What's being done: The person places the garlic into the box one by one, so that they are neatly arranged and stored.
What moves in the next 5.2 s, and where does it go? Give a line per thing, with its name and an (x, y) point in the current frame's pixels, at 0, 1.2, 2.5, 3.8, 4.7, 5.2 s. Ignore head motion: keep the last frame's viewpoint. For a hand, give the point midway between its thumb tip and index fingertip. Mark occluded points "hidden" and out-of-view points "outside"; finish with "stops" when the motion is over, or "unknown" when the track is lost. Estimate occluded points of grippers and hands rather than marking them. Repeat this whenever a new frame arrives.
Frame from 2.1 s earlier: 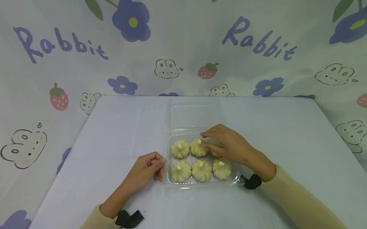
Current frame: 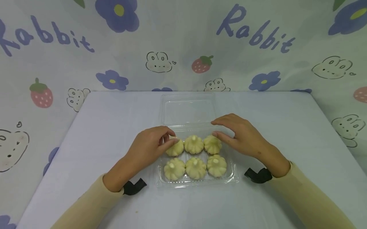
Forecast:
clear plastic clamshell box: (195, 149) (195, 149) (193, 148) (195, 148) (196, 156) (196, 157)
left hand: (172, 141) (151, 101) (156, 102) (147, 105) (148, 163) (152, 179)
right hand: (210, 130) (218, 108) (216, 106) (230, 105) (235, 146) (234, 162)

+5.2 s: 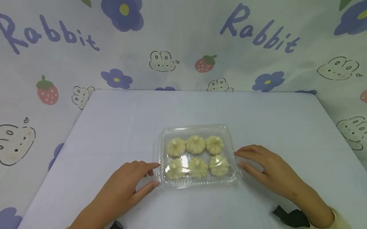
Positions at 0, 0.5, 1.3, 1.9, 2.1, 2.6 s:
clear plastic clamshell box: (198, 156) (198, 157) (198, 156) (198, 152) (199, 148) (200, 143)
left hand: (154, 177) (156, 177) (157, 176) (157, 170) (158, 165) (159, 158)

